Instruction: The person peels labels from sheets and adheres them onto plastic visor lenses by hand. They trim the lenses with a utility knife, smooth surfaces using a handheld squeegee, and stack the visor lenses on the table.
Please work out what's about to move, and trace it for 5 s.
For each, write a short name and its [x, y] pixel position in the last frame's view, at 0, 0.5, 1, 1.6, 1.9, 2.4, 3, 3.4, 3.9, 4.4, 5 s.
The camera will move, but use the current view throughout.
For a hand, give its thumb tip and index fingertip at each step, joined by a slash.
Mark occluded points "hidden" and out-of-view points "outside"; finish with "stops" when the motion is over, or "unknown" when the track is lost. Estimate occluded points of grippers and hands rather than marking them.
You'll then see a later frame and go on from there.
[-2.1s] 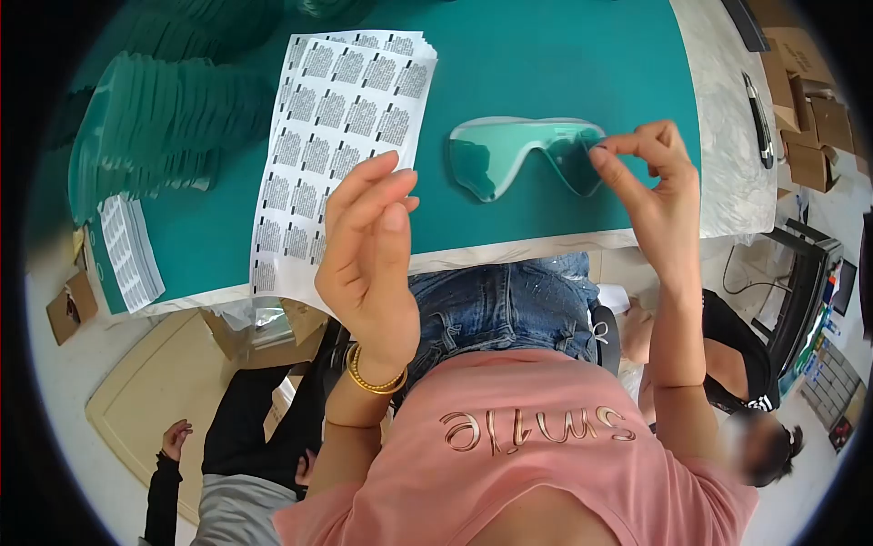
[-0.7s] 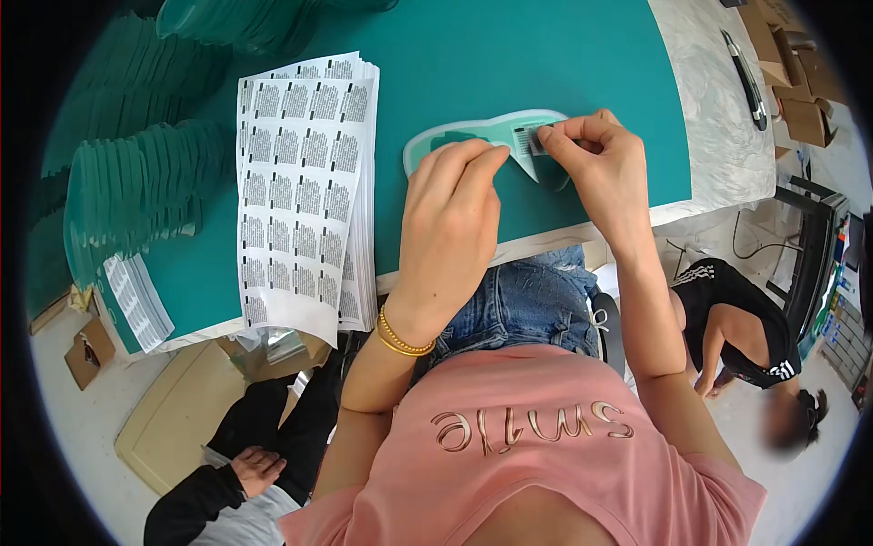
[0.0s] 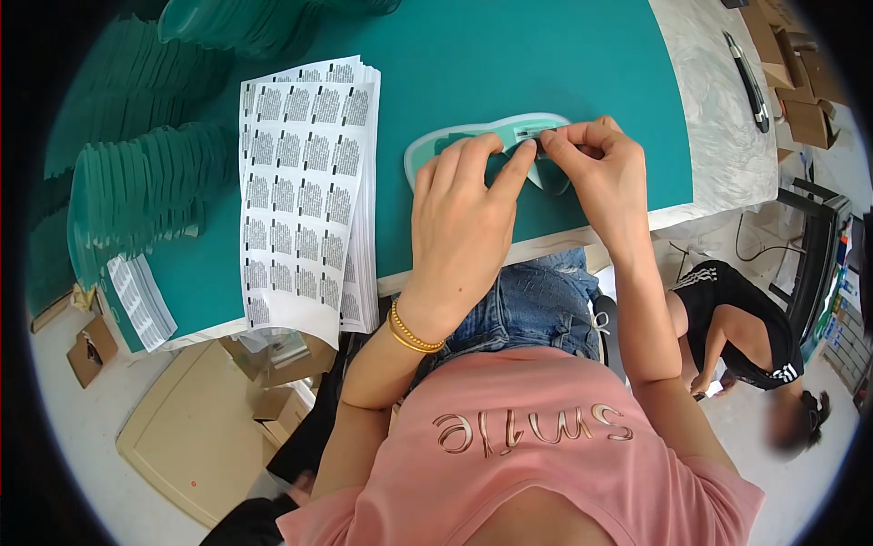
white sheet of printed labels: [304, 205] [304, 205] [304, 205] [310, 203] [316, 199] [320, 203] [324, 206] [306, 194] [313, 187] [317, 182] [298, 205]
clear plastic visor lens: hidden hidden hidden outside outside [492, 143] stops
small clear printed label: [258, 310] [258, 310] [258, 310] [258, 310] [258, 310] [258, 310] [258, 310] [258, 310] [258, 310] [261, 312] [273, 288]
left hand: [505, 193]/[526, 151] [491, 206]/[523, 161] [267, 341]/[234, 336] [262, 328]/[265, 320] [274, 330]/[277, 323] [280, 332]/[281, 323] [283, 334]/[287, 323] [274, 344]/[277, 331] [273, 337]/[279, 323] [274, 336]/[280, 324] [262, 317]/[260, 270]
right hand: [548, 137]/[556, 141] [612, 105]/[615, 101] [355, 6]/outside outside outside [507, 145]/[490, 112] [338, 283]/[310, 277] [282, 338]/[269, 334] [270, 325]/[263, 318] [276, 325]/[269, 318] [299, 301]/[271, 302]

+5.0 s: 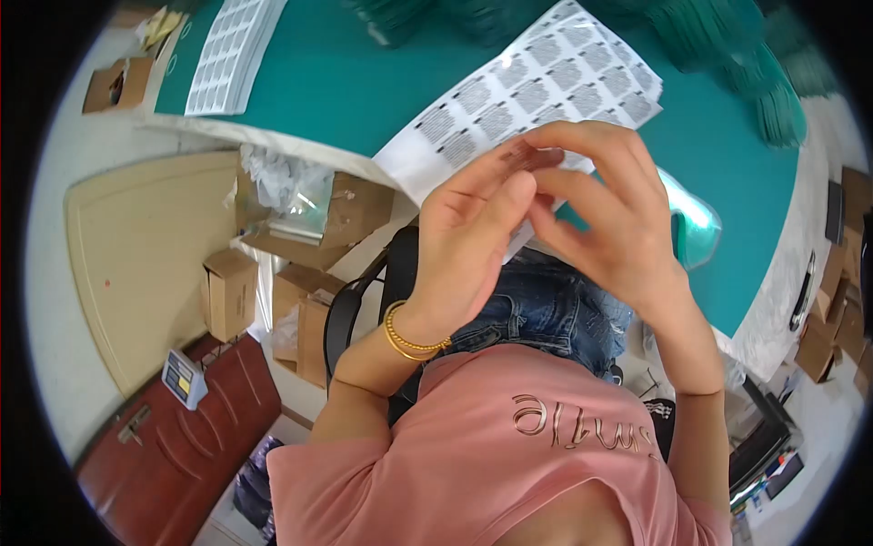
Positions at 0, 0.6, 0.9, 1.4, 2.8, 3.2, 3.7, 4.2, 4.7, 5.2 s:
clear plastic visor lens: hidden hidden hidden hidden hidden hidden [780, 82] [783, 78] [785, 75] [700, 206]
small clear printed label: [525, 161] [709, 255] [696, 225] [703, 247] [701, 229] [705, 233] [705, 233] [705, 233] [705, 233] hidden
left hand: [511, 174]/[528, 136] [656, 236]/[665, 192] [658, 207]/[672, 180] [693, 247]/[721, 221] [685, 243]/[706, 227] [689, 250]/[711, 235] [598, 251]/[633, 235] [378, 238]/[361, 209] [421, 233]/[420, 215] [416, 228]/[411, 210]
right hand: [549, 195]/[554, 173] [710, 266]/[717, 260] [700, 236]/[695, 240] [703, 249]/[699, 252] [711, 234]/[703, 246] [818, 227]/[808, 238] [790, 96]/[794, 83] [796, 101]/[795, 86] [805, 99]/[806, 90] [714, 215]/[724, 190]

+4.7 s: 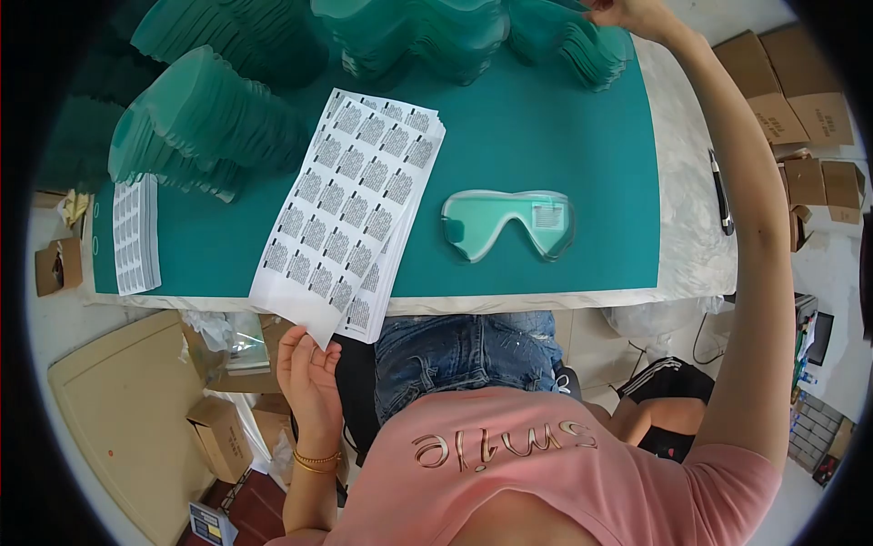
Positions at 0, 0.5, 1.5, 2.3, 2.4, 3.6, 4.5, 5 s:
white sheet of printed labels: [344, 218] [343, 218] [331, 235] [332, 238] [329, 244] [353, 256] [351, 238] [351, 238]
clear plastic visor lens: [566, 11] [517, 201] [511, 212] stops
small clear printed label: [341, 296] [341, 296] [341, 296] [341, 305] [344, 309] [322, 89] [439, 273] [521, 230]
left hand: [304, 340]/[301, 326] [302, 337]/[296, 323] [294, 339]/[348, 348] [341, 340]/[353, 334] [338, 345]/[352, 340] [325, 348]/[349, 360] [399, 283]/[417, 235] [472, 228]/[481, 209]
right hand: [599, 17]/[600, 7] [538, 197]/[535, 169] [365, 301]/[343, 294] [352, 333]/[353, 323] [353, 315]/[349, 308] [295, 55]/[306, 95] [446, 273]/[445, 252] [529, 235]/[534, 239]

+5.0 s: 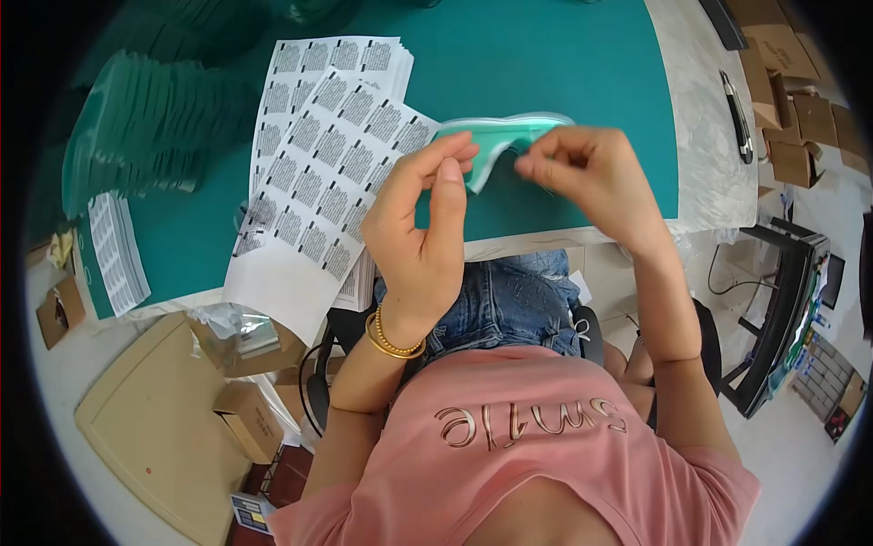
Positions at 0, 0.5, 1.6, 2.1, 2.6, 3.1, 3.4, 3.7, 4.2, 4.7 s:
clear plastic visor lens: hidden hidden hidden outside outside outside outside outside [508, 84] [462, 153]
small clear printed label: [518, 161] [545, 141] [541, 143] [547, 141] [547, 141] [547, 141] [547, 141] [547, 141] hidden hidden
left hand: [453, 165]/[462, 140] [487, 160]/[500, 144] [515, 177]/[538, 142] [477, 232]/[512, 203] [240, 336]/[222, 324] [254, 303]/[247, 300] [256, 303]/[252, 303] [256, 302]/[255, 305] [257, 306]/[257, 303] [255, 310]/[254, 304]
right hand: [528, 166]/[535, 170] [554, 132]/[557, 147] [564, 136]/[571, 151] outside outside outside outside outside [560, 63]/[546, 28] [518, 145]/[507, 116]

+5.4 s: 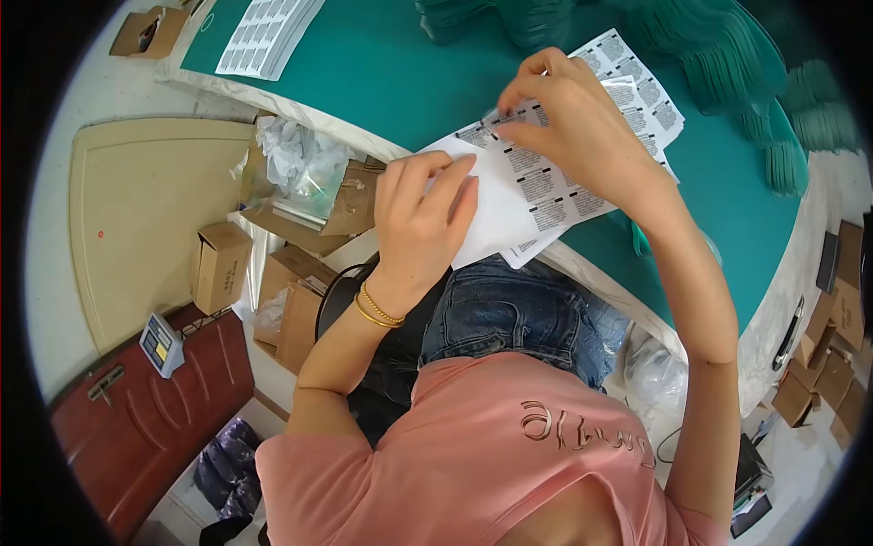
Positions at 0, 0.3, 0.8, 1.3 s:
small clear printed label: [499, 123] [521, 117] [598, 136] [611, 176]
left hand: [466, 188]/[470, 162] [469, 185]/[473, 160] [553, 166]/[571, 134] [592, 146]/[633, 136]
right hand: [516, 123]/[519, 99] [546, 110]/[550, 101] [624, 145]/[631, 131] [641, 249]/[625, 191]

